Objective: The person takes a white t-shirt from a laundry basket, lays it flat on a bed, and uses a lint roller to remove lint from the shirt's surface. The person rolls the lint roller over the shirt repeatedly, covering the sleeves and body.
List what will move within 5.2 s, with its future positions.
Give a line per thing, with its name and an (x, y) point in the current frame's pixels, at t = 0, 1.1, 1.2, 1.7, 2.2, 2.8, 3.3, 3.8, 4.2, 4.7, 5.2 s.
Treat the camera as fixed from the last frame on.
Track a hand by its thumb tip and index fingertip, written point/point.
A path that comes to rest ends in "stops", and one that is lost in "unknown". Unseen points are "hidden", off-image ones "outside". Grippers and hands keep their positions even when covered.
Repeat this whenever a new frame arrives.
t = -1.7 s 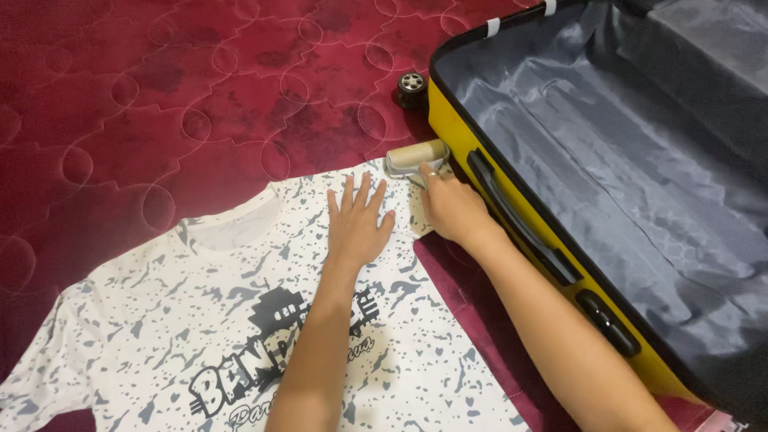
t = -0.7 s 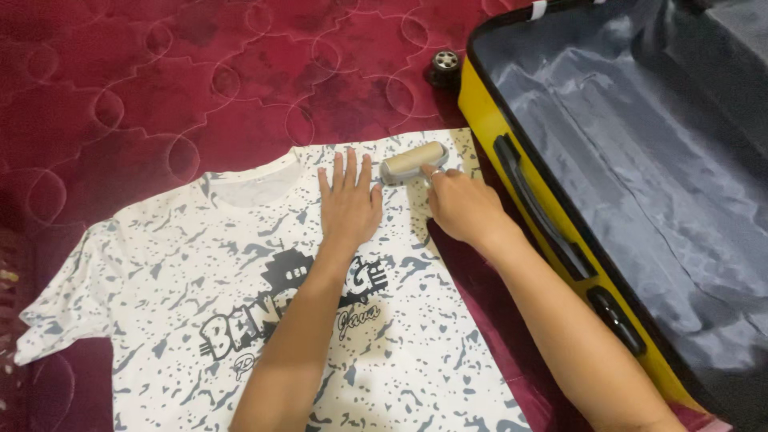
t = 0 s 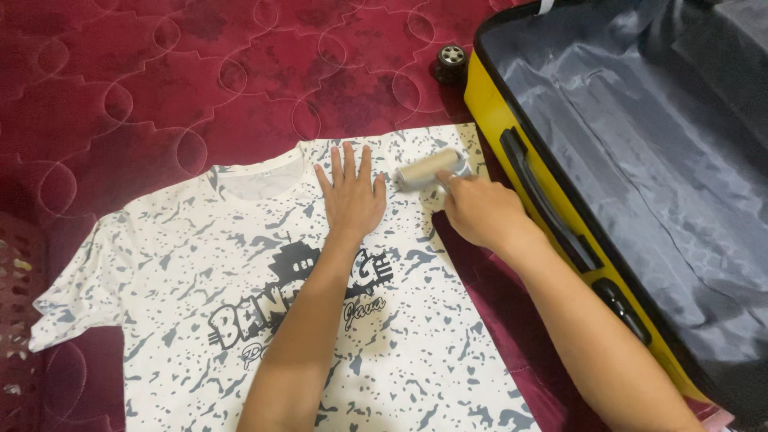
grey lint roller with beige roll: (433, 174) (413, 139) (421, 151) (444, 183) (445, 191) (412, 138) (416, 145) (418, 147) (415, 147) (425, 158) (445, 192)
right hand: (451, 196)/(444, 174) (424, 169)/(420, 140) (436, 182)/(430, 154) (459, 208)/(451, 183) (466, 206)/(454, 189) (420, 170)/(416, 139) (426, 171)/(420, 147) (428, 174)/(421, 149) (423, 170)/(419, 145) (437, 182)/(432, 160) (463, 207)/(450, 189)

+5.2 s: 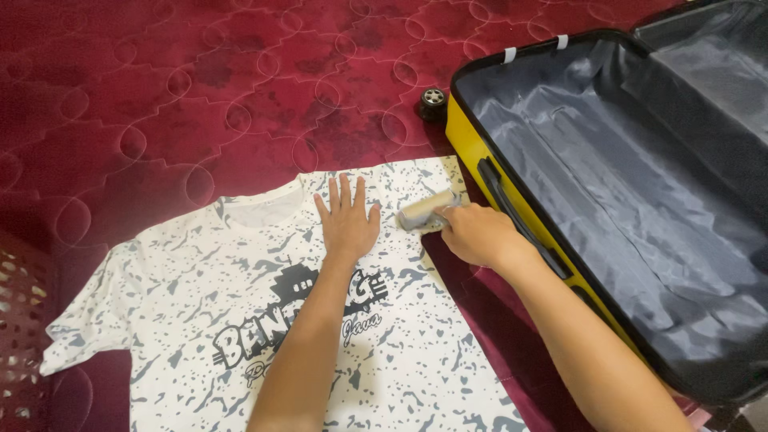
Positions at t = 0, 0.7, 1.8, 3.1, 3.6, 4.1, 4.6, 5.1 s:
grey lint roller with beige roll: (431, 214) (410, 186) (438, 177) (451, 218) (446, 208) (434, 178) (445, 203) (404, 175)
right hand: (449, 226)/(436, 212) (424, 200)/(418, 187) (444, 195)/(444, 185) (460, 239)/(461, 220) (458, 228)/(455, 214) (444, 205)/(444, 182) (460, 224)/(456, 202) (416, 206)/(411, 176)

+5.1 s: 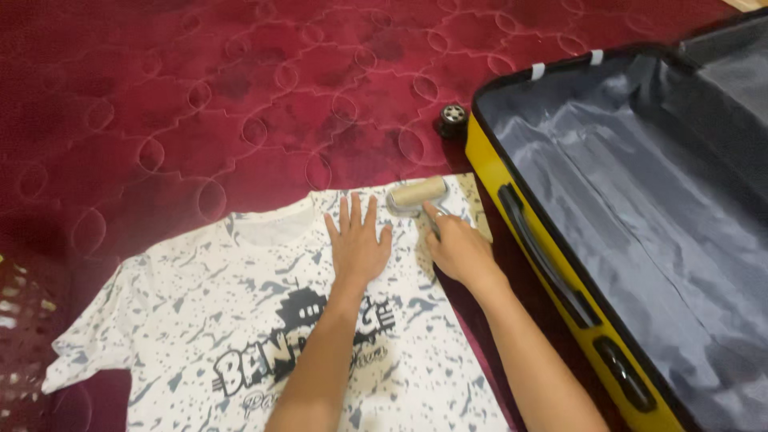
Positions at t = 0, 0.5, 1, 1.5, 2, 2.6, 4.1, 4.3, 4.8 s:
grey lint roller with beige roll: (420, 199) (425, 198) (429, 200) (438, 224) (416, 184) (426, 201) (415, 184) (427, 202) (456, 200)
left hand: (388, 228)/(371, 196) (388, 225)/(371, 194) (389, 226)/(372, 195) (389, 228)/(371, 196) (387, 225)/(369, 195) (388, 224)/(371, 193) (387, 222)/(369, 192) (386, 222)/(370, 192) (398, 220)/(387, 212)
right hand: (430, 233)/(428, 199) (439, 232)/(435, 201) (440, 232)/(435, 204) (444, 241)/(443, 220) (423, 220)/(424, 190) (435, 230)/(431, 204) (424, 220)/(422, 190) (441, 228)/(434, 202) (479, 225)/(471, 198)

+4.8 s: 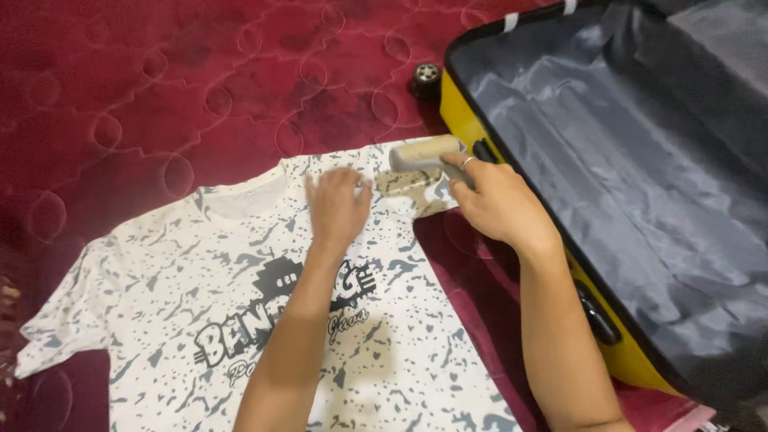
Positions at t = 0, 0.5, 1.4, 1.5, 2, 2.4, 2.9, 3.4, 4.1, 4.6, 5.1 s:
grey lint roller with beige roll: (430, 158) (447, 205) (422, 159) (419, 154) (422, 156) (430, 218) (392, 167) (410, 189) (437, 222) (425, 154) (425, 149)
left hand: (374, 187)/(362, 179) (426, 249)/(429, 233) (399, 225)/(385, 197) (399, 225)/(386, 198) (398, 223)/(385, 196) (389, 221)/(372, 192) stops
right hand: (455, 182)/(445, 156) (463, 230)/(459, 202) (427, 182)/(429, 158) (424, 179)/(427, 153) (428, 182)/(429, 155) (449, 237)/(445, 219) (402, 178)/(408, 164) (429, 218)/(421, 191) (458, 246)/(454, 223) (430, 176)/(432, 155) (429, 175)/(432, 147)

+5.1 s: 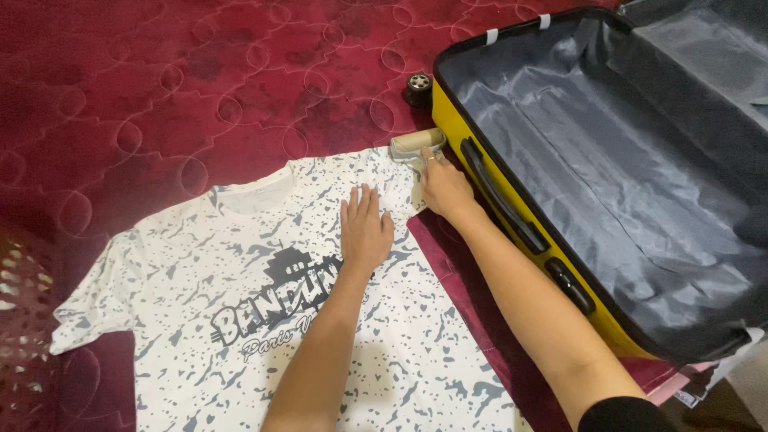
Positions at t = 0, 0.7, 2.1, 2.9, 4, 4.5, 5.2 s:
grey lint roller with beige roll: (419, 148) (420, 204) (418, 197) (391, 159) (406, 177) (407, 176) (415, 179)
left hand: (387, 214)/(371, 189) (384, 217)/(371, 191) (386, 216)/(371, 191) (387, 217)/(372, 192) (388, 215)/(372, 193) (389, 217)/(373, 193) (382, 231)/(370, 207)
right hand: (422, 171)/(425, 147) (434, 223)/(429, 206) (432, 214)/(425, 195) (404, 188)/(398, 162) (420, 207)/(413, 180) stops

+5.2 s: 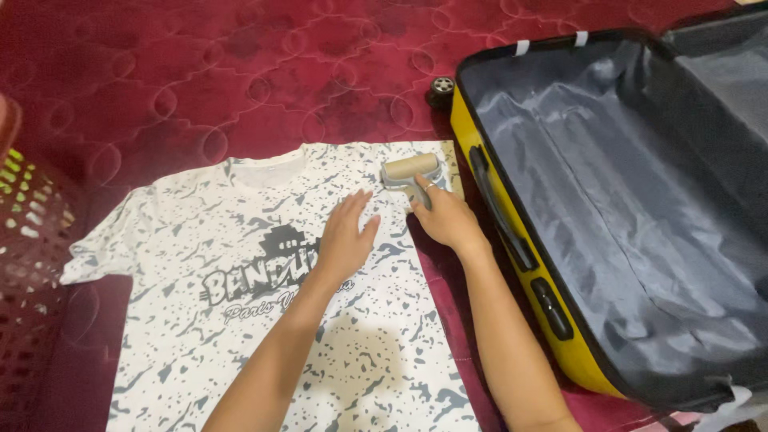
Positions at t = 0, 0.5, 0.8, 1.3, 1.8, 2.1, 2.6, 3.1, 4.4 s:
grey lint roller with beige roll: (414, 174) (416, 174) (404, 147) (403, 146) (416, 134) (401, 150) (398, 174) (389, 159) (422, 176)
left hand: (375, 220)/(368, 195) (278, 203)/(244, 184) (393, 215)/(374, 189) (402, 185)/(395, 174) (406, 150)/(405, 145) (367, 166)/(363, 146) (369, 188)/(362, 161) (370, 186)/(362, 161) (378, 184)/(364, 160)
right hand: (413, 201)/(418, 172) (417, 201)/(422, 172) (417, 184)/(421, 154) (424, 167)/(422, 148) (432, 164)/(432, 144) (415, 171)/(415, 152) (404, 194)/(407, 174) (395, 183)/(400, 163) (429, 201)/(436, 187)

